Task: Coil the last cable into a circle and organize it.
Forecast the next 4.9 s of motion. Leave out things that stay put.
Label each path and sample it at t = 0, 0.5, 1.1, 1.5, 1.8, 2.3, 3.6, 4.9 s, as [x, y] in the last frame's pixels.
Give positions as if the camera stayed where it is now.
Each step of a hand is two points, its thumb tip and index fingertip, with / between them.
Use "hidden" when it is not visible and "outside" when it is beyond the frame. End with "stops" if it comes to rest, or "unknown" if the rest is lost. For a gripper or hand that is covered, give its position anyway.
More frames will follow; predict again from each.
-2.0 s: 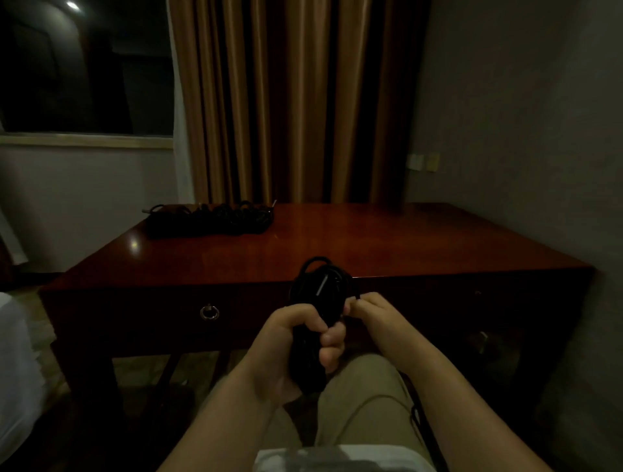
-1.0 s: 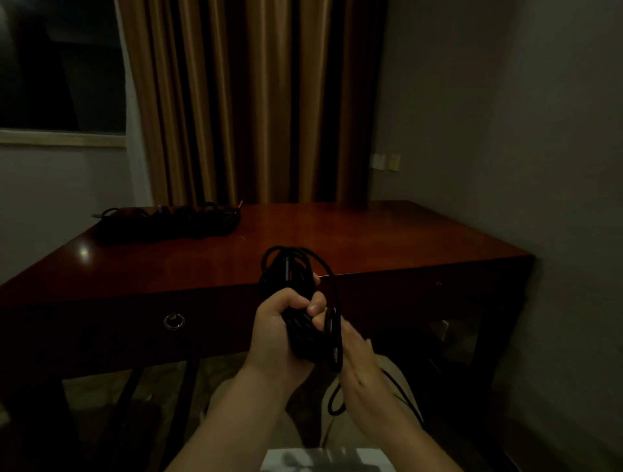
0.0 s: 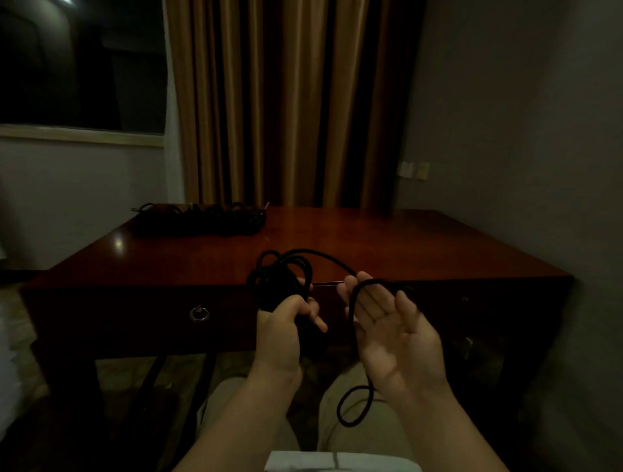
coiled black cable: [289, 297] [260, 296] [284, 304] [273, 309] [232, 290] [279, 306] [308, 316] [248, 300]
left hand: [307, 305]/[311, 287] [274, 302]/[279, 282] [309, 315]/[313, 282] [287, 316]/[300, 292] [238, 270]/[239, 266] [290, 304]/[280, 316] [325, 326]/[343, 300] [266, 297]/[269, 268]
right hand: [392, 291]/[355, 283] [363, 324]/[363, 332] [320, 261]/[314, 288] [293, 321]/[286, 354] [282, 339]/[271, 371] [314, 301]/[320, 326] [337, 322]/[344, 354] [313, 315]/[280, 316]

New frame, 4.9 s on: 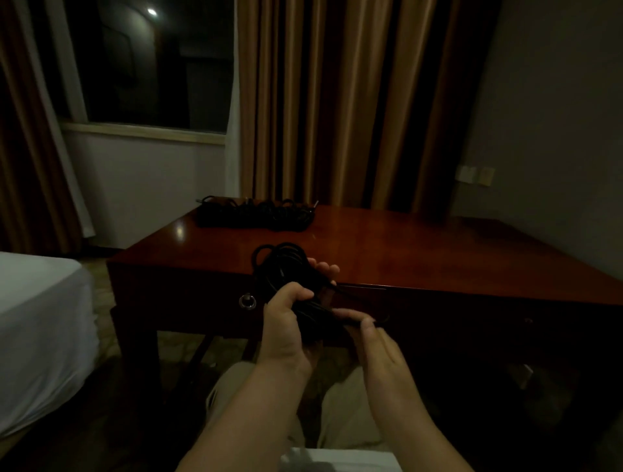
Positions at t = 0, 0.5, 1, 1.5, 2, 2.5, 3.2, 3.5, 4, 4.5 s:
coiled black cable: [298, 292] [270, 295] [250, 290] [272, 313] [315, 346] [320, 361] [350, 348] [363, 344] [368, 346] [401, 349]
left hand: [316, 291]/[320, 263] [286, 293]/[287, 263] [263, 280]/[262, 253] [291, 303]/[276, 318] [333, 363]/[346, 345] [347, 373]/[352, 352] [354, 371]/[358, 352] [363, 310]/[370, 331] [334, 301]/[363, 328] [392, 376]/[391, 359]
right hand: [360, 315]/[328, 311] [336, 336]/[336, 338] [287, 325]/[269, 319] [286, 330]/[289, 346] [339, 270]/[338, 295] [298, 323]/[279, 298] [339, 295]/[331, 301] [374, 283]/[366, 311] [380, 293]/[373, 321] [418, 279]/[412, 316]

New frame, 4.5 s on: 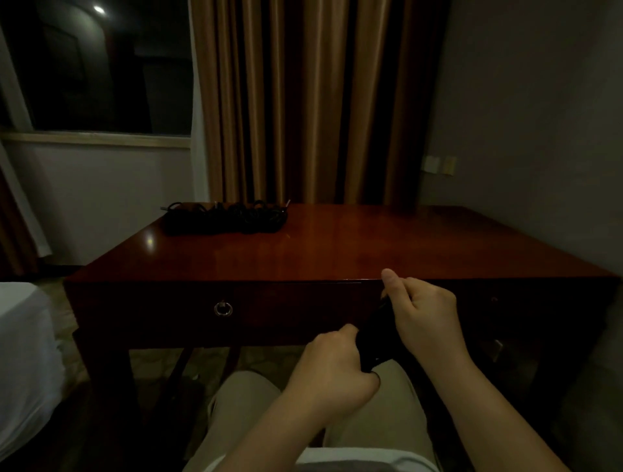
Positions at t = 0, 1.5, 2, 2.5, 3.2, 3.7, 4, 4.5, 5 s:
coiled black cable: [377, 341] [275, 316] [209, 267] [253, 302] [260, 302] [193, 288] [249, 302] [284, 329] [296, 374]
left hand: [370, 367]/[368, 350] [300, 325]/[314, 303] [229, 271]/[230, 273] [272, 297]/[257, 310] [283, 313]/[290, 303] [218, 278]/[218, 270] [274, 290]/[257, 308] [299, 344]/[291, 341] [315, 382]/[318, 370]
right hand: [387, 271]/[385, 307] [297, 308]/[298, 342] [250, 343]/[256, 357] [263, 327]/[272, 345] [306, 302]/[299, 332] [253, 352]/[262, 381] [267, 344]/[273, 356] [291, 286]/[297, 295] [312, 268]/[315, 292]

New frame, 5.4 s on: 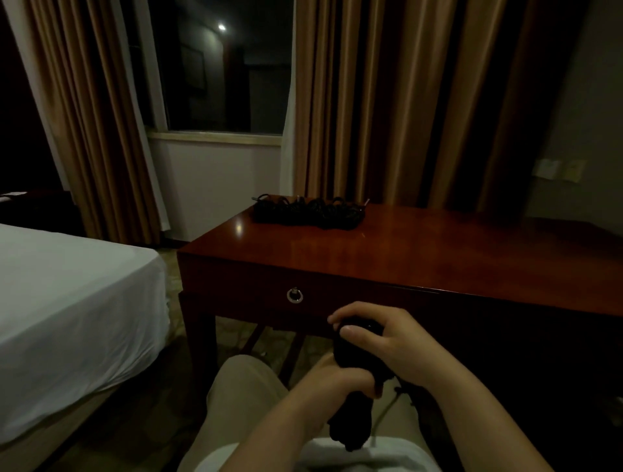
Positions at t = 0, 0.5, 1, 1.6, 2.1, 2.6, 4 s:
coiled black cable: [357, 378] [384, 365] [417, 390] [395, 285] [399, 304] [332, 254] [431, 373]
left hand: [375, 392]/[386, 371] [393, 400]/[392, 384] [458, 419]/[472, 401] [427, 320]/[446, 298] [420, 323]/[441, 287] [356, 253]/[354, 256] [453, 391]/[473, 370]
right hand: [334, 325]/[324, 317] [375, 290]/[372, 314] [400, 299]/[399, 329] [453, 323]/[427, 318] [431, 337]/[416, 347] [389, 360]/[379, 344] [400, 330]/[385, 282]

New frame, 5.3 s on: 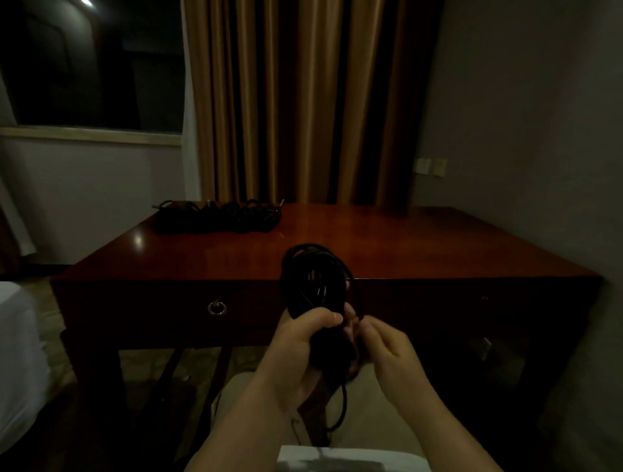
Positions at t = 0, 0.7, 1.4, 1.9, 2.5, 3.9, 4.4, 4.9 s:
coiled black cable: [321, 307] [256, 265] [337, 316] [297, 302] [329, 318] [313, 315] [334, 324] [306, 304]
left hand: [344, 322]/[355, 293] [283, 264]/[285, 265] [370, 318]/[362, 322] [309, 307]/[301, 303] [343, 335]/[336, 336] [329, 326]/[330, 323] [355, 345]/[367, 311] [326, 316]/[340, 287]
right hand: [358, 320]/[338, 337] [300, 356]/[301, 382] [350, 309]/[354, 321] [389, 304]/[367, 299] [357, 290]/[387, 239] [346, 286]/[338, 283] [363, 250]/[349, 269] [328, 313]/[315, 347]

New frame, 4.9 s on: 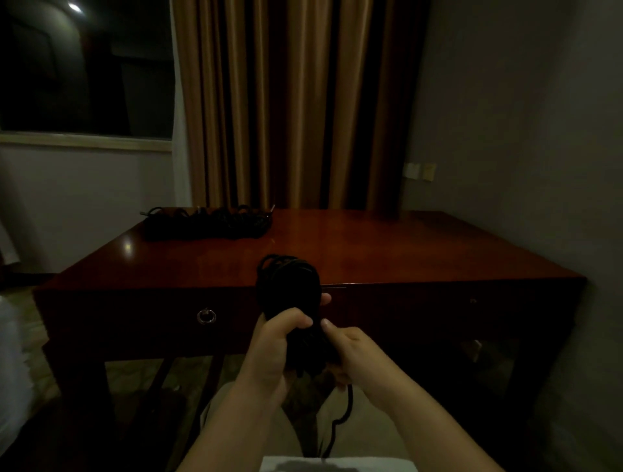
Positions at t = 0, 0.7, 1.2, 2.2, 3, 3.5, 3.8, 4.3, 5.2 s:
coiled black cable: [295, 311] [326, 331] [333, 336] [340, 332] [339, 341] [336, 335] [353, 339] [354, 348] [309, 305]
left hand: [314, 323]/[328, 294] [344, 349]/[336, 348] [351, 354]/[342, 340] [338, 344]/[330, 356] [357, 369]/[353, 361] [345, 350]/[341, 347] [359, 359]/[356, 361] [380, 378]/[376, 361] [334, 320]/[347, 300]
right hand: [317, 320]/[305, 355] [331, 321]/[306, 247] [339, 316]/[322, 288] [354, 305]/[339, 285] [350, 311]/[320, 282] [332, 278]/[327, 274] [357, 270]/[358, 305] [368, 280]/[375, 310] [326, 306]/[311, 323]

